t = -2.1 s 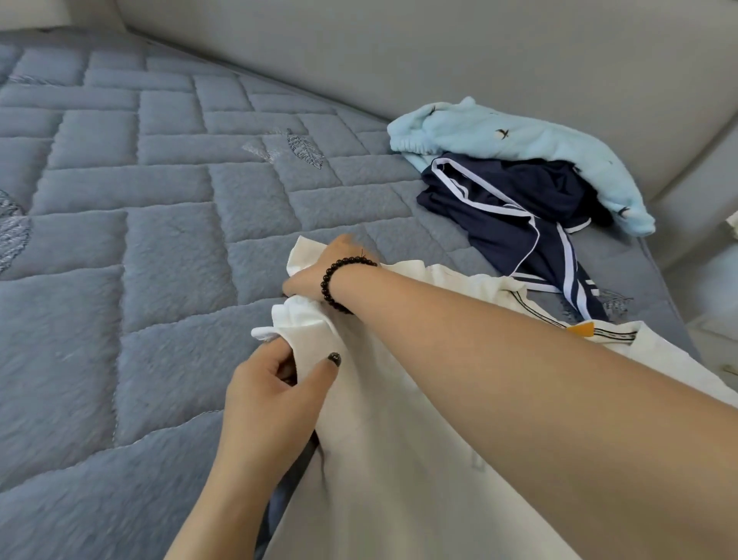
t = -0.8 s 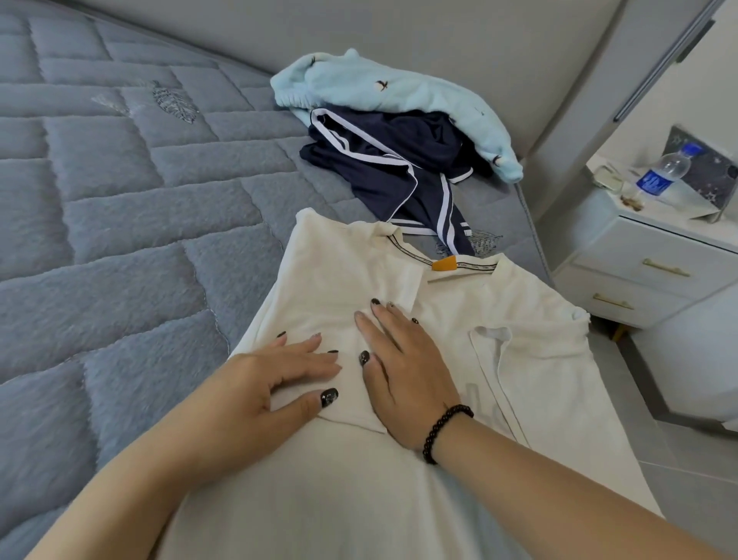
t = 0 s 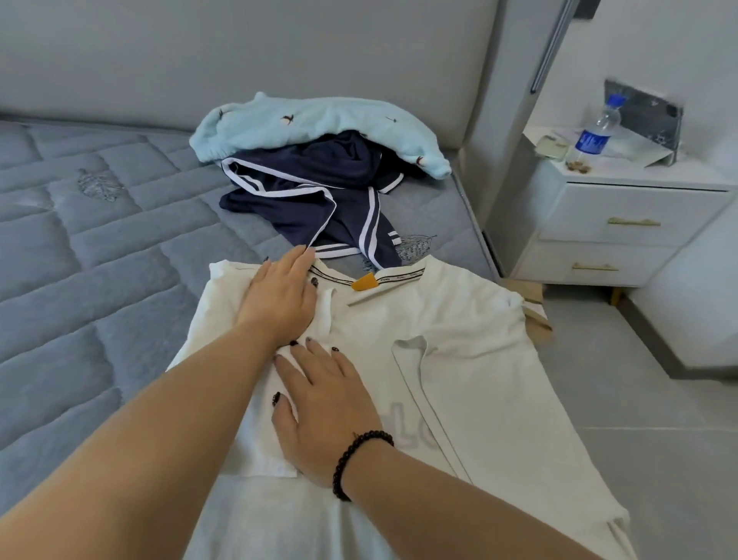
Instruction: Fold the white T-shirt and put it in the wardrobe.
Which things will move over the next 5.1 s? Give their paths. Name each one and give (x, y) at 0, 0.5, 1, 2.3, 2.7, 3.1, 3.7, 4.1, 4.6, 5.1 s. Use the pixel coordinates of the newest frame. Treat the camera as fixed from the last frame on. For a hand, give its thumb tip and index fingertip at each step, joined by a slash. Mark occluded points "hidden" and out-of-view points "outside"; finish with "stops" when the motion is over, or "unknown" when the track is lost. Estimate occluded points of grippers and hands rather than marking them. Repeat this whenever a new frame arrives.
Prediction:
white T-shirt: (386, 410) (365, 417) (378, 431) outside outside hidden hidden outside hidden hidden
left hand: (308, 281)/(308, 250) (297, 283)/(292, 243) (302, 276)/(292, 276) outside unknown
right hand: (279, 401)/(280, 363) (421, 285)/(438, 257) (426, 361)/(429, 364) outside unknown

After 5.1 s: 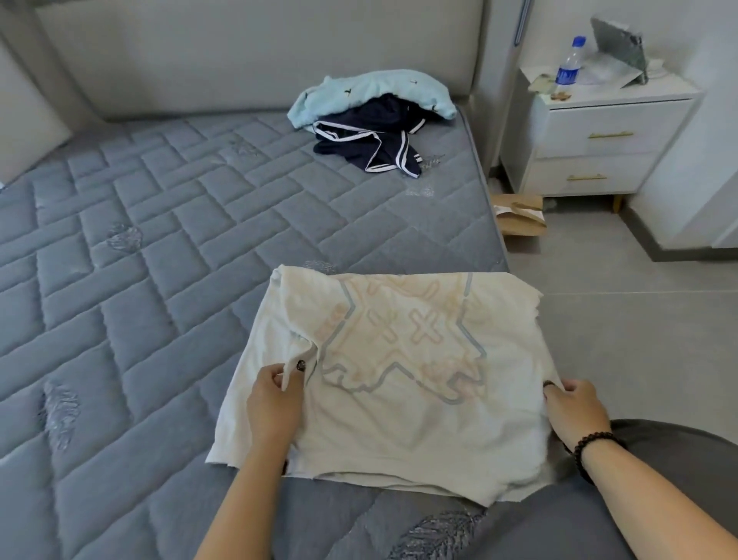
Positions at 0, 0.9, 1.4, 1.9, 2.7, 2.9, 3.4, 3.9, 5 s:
white T-shirt: (398, 381) (404, 384) (403, 379) (381, 363) (464, 391) (478, 384) (499, 375) (463, 361) (380, 361)
left hand: (294, 360)/(292, 375) (252, 352)/(256, 369) (272, 291)/(263, 285) (529, 304)/(526, 281) (538, 325)/(527, 299) (536, 316)/(535, 303) (580, 293)/(584, 283) (542, 244)/(556, 247) (327, 350)/(325, 361)
right hand: (547, 388)/(548, 399) (540, 397)/(538, 410) (533, 364)/(541, 383) (524, 387)/(527, 390) (538, 388)/(538, 403) (543, 394)/(541, 392) (590, 392)/(583, 393) (609, 384)/(614, 387) (373, 426)/(366, 400)

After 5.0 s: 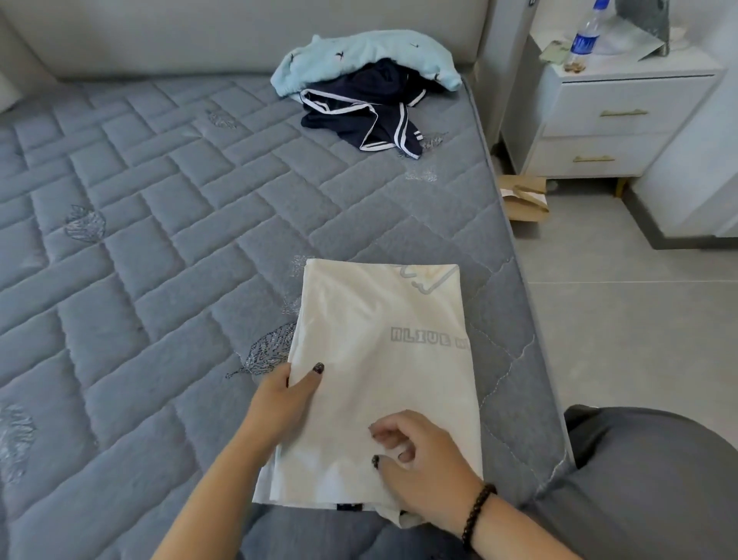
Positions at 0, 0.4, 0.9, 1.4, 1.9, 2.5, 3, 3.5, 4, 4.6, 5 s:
white T-shirt: (381, 381) (372, 393) (377, 399) (382, 398) (389, 391) (379, 397) (378, 411) (392, 437) (428, 445) (398, 361) (395, 355)
left hand: (320, 366)/(318, 377) (279, 392)/(274, 429) (284, 416)/(266, 409) (420, 357)/(414, 312) (447, 305)/(440, 270) (405, 361)/(388, 322) (334, 450)/(267, 421) (338, 486)/(293, 426) (328, 465)/(351, 459) (308, 340)/(310, 349) (312, 365)/(319, 381)
right hand: (374, 460)/(367, 432) (446, 440)/(465, 424) (453, 454)/(468, 443) (447, 505)/(456, 477) (438, 444)/(447, 432) (449, 460)/(459, 446) (451, 491)/(463, 469) (524, 479)/(494, 484) (592, 490)/(561, 480) (472, 325)/(480, 322) (470, 367)/(469, 356)

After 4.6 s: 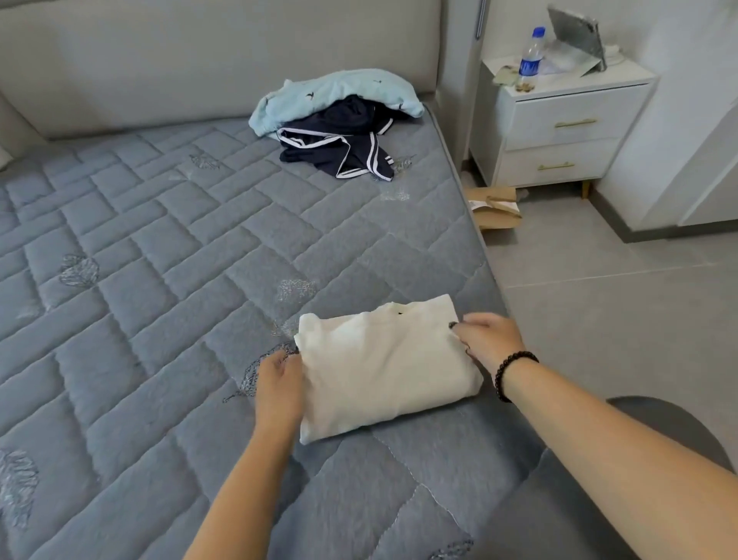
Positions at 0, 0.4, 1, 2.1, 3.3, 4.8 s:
white T-shirt: (384, 367) (380, 361) (381, 367) (377, 355) (380, 353) (448, 359)
left hand: (298, 356)/(300, 364) (303, 379)/(311, 394) (292, 360)/(298, 388) (289, 311)/(287, 320) (377, 356)/(373, 330) (399, 342)/(400, 334)
right hand: (449, 327)/(457, 323) (451, 366)/(449, 356) (462, 366)/(465, 368) (428, 290)/(426, 294) (406, 351)/(390, 333) (505, 345)/(506, 331)

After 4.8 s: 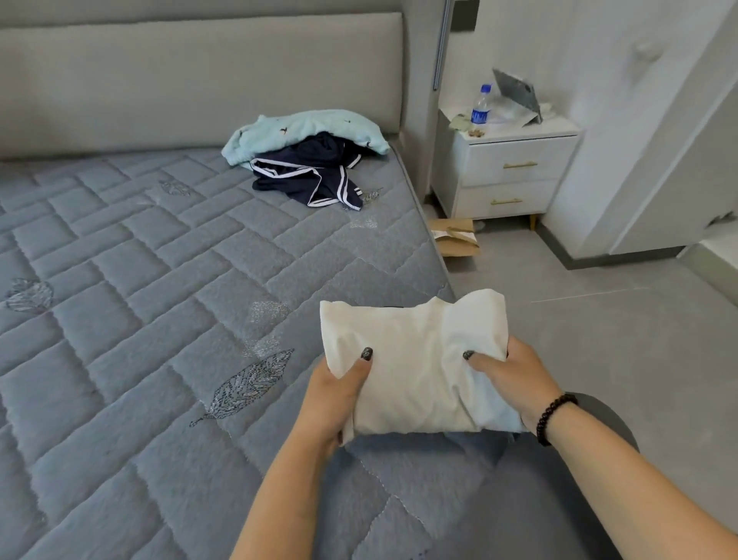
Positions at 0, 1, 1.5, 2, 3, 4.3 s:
white T-shirt: (415, 367) outside outside hidden outside outside
left hand: (371, 352)/(372, 346) outside outside outside outside outside
right hand: (466, 353)/(466, 340) outside outside unknown

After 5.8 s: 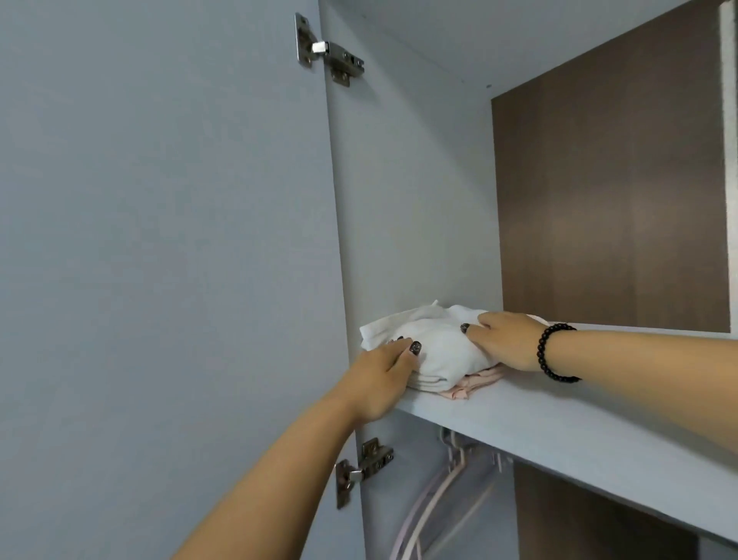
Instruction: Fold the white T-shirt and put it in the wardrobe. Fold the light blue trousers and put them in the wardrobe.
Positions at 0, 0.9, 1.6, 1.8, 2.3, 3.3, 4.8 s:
white T-shirt: (438, 344) (348, 470) (348, 470) hidden hidden hidden hidden
left hand: (415, 348)/(414, 369) outside unknown
right hand: (463, 324)/(480, 344) outside unknown

